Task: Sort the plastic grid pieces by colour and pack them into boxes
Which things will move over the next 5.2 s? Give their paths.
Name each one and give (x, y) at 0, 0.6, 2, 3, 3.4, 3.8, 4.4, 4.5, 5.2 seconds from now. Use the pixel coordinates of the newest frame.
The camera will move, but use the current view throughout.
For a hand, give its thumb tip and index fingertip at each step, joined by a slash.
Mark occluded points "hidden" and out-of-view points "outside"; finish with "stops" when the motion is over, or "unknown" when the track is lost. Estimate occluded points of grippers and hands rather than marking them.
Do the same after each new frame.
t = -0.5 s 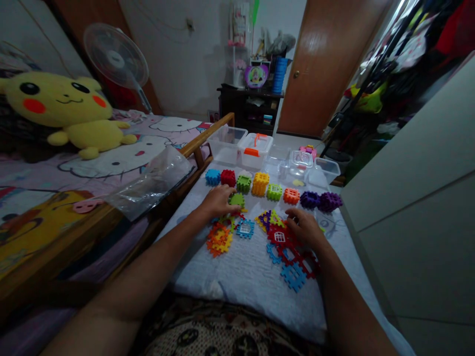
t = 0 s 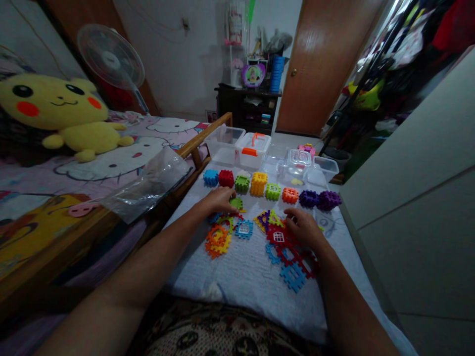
green square grid piece: (236, 204) (237, 204) (244, 178) stops
blue open-frame grid piece: (214, 218) (214, 218) (214, 218) (211, 213) (214, 207) (229, 217) hidden hidden hidden
blue window grid piece: (243, 229) (243, 229) (243, 229) (243, 229) (243, 229) (243, 229) (247, 230) (249, 228) (251, 217)
left hand: (237, 212)/(234, 199) (236, 211)/(234, 202) (238, 188)/(247, 177) (214, 218)/(213, 209) (217, 209)/(218, 203) (224, 222)/(230, 217) (245, 238)/(248, 230) (247, 235)/(248, 231) (250, 215)/(256, 212)

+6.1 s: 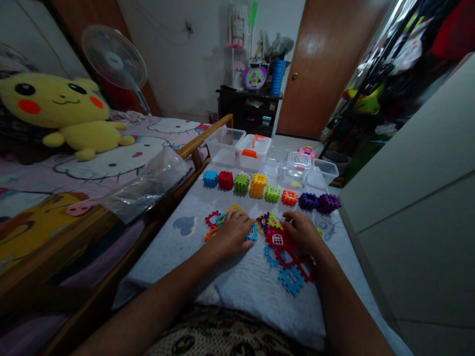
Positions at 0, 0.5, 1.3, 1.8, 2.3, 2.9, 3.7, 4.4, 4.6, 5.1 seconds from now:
blue open-frame grid piece: (220, 220) (228, 214) (230, 221) (206, 205) (206, 207) (207, 206) (212, 174) (212, 174) (213, 174) hidden
blue window grid piece: (252, 232) (224, 211) (226, 220) (205, 203) (205, 205) (207, 204) (212, 172) stops
left hand: (252, 243)/(256, 227) (234, 216)/(226, 207) (231, 228)/(228, 214) (210, 210)/(209, 197) (204, 212)/(209, 201) (205, 213)/(208, 203) (206, 177)/(213, 169) (206, 177)/(215, 170) (205, 178)/(215, 169) (214, 205)/(221, 200)

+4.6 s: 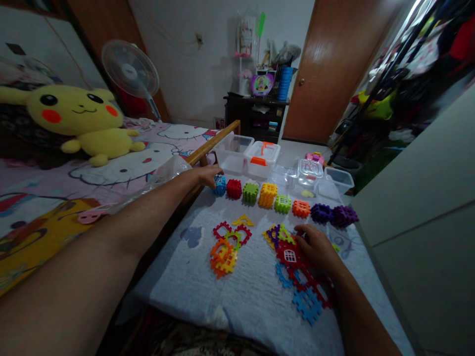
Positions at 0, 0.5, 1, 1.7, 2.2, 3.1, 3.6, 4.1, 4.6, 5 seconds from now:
orange ring grid piece: (222, 254) (222, 254) (224, 254) (245, 241) (256, 245) (274, 237) (285, 234) (287, 236) (289, 235) (291, 237)
orange window grid piece: (223, 257) (223, 257) (225, 257) (246, 243) (258, 248) (257, 244) (259, 239) (259, 242) (262, 244) (274, 246)
yellow window grid piece: (227, 261) (227, 261) (229, 260) (250, 242) (265, 252) stops
lime green ring grid piece: (232, 241) (232, 241) (232, 241) (241, 236) (247, 232) hidden hidden hidden hidden hidden
left hand: (212, 187)/(223, 176) (222, 216)/(229, 211) (227, 273)/(233, 234) (249, 249)/(258, 236) (246, 236)/(258, 229) (253, 250)/(262, 239) (255, 241)/(260, 237) (259, 252)/(260, 232) (261, 252)/(266, 230) (268, 245)/(270, 219)
right hand: (298, 237)/(293, 232) (299, 237)/(293, 231) (298, 237)/(293, 231) (298, 236)/(293, 231) (297, 234)/(292, 229) (285, 248)/(279, 241) (291, 238)/(290, 237) (288, 249)/(284, 230) (287, 241)/(284, 226) (288, 242)/(284, 227)

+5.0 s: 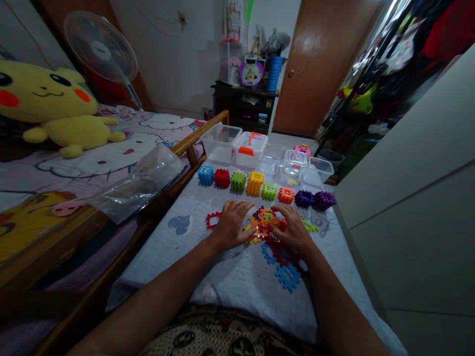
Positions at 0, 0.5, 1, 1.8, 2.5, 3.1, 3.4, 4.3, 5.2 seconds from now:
orange ring grid piece: (276, 221) hidden hidden hidden (285, 229) stops
orange window grid piece: (260, 228) (259, 229) (259, 228) (258, 228) (292, 190) (289, 191) stops
left hand: (254, 228)/(256, 205) (227, 211)/(227, 205) (227, 211)/(228, 207) (226, 211)/(228, 207) (226, 211)/(228, 207) (226, 212)/(228, 207) (226, 212)/(228, 208) (219, 208)/(224, 205) (235, 229)/(237, 225)
right hand: (273, 225)/(269, 212) (266, 237)/(259, 218) (259, 238)/(256, 220) (261, 239)/(256, 219) (292, 196)/(291, 185) (291, 197)/(289, 185) (289, 214)/(286, 209) (274, 221)/(269, 217) (269, 225)/(269, 226)

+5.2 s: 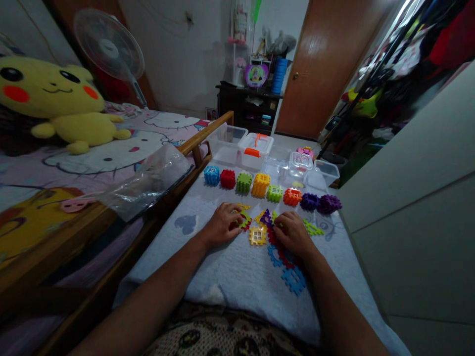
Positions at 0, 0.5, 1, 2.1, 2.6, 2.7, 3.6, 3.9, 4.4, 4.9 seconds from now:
lime green ring grid piece: (242, 220) (223, 206) (234, 204) (278, 190) stops
red open-frame grid piece: (226, 224) (226, 224) (226, 224) (226, 224) (226, 224) (226, 224) (227, 223) (225, 224) (244, 224) (244, 226)
left hand: (241, 230)/(243, 226) (220, 198)/(221, 201) (229, 203)/(227, 203) (231, 209)/(232, 209) (230, 208)/(231, 208) (230, 209)/(230, 207) (226, 226)/(227, 229) (223, 216)/(226, 222) (245, 232)/(250, 224) (244, 221)/(250, 222)
right hand: (275, 227)/(275, 228) (278, 225)/(276, 225) (277, 225)/(274, 221) (281, 195)/(280, 183) (275, 195)/(276, 185) (277, 195)/(277, 182) (281, 222)/(279, 216) (281, 222)/(278, 216) (282, 222)/(279, 216) (285, 222)/(282, 216)

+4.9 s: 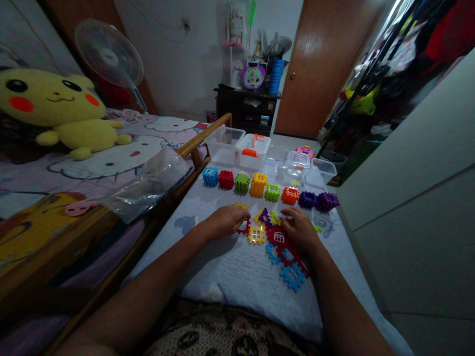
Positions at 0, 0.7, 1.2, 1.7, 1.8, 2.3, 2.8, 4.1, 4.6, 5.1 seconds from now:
red open-frame grid piece: (242, 225) (241, 229) (224, 222) (225, 224) (224, 224) (223, 176) (226, 172) stops
red open-frame grid piece: (243, 226) (242, 230) (225, 224) (225, 226) (225, 225) (224, 178) (227, 175) hidden hidden hidden
left hand: (242, 221)/(249, 222) (241, 237)/(247, 225) (226, 231)/(229, 218) (224, 231)/(228, 220) (223, 232)/(228, 222) (220, 184)/(225, 175) (222, 179)/(228, 172) (270, 251)/(276, 236) (276, 241)/(274, 243) (279, 240)/(277, 236)
right hand: (284, 220)/(280, 215) (284, 221)/(280, 216) (281, 221)/(279, 216) (281, 221)/(278, 216) (281, 222)/(278, 217) (281, 222)/(278, 218) (281, 222)/(278, 218) (289, 226)/(285, 220) (285, 226)/(279, 221) (303, 216)/(295, 211)

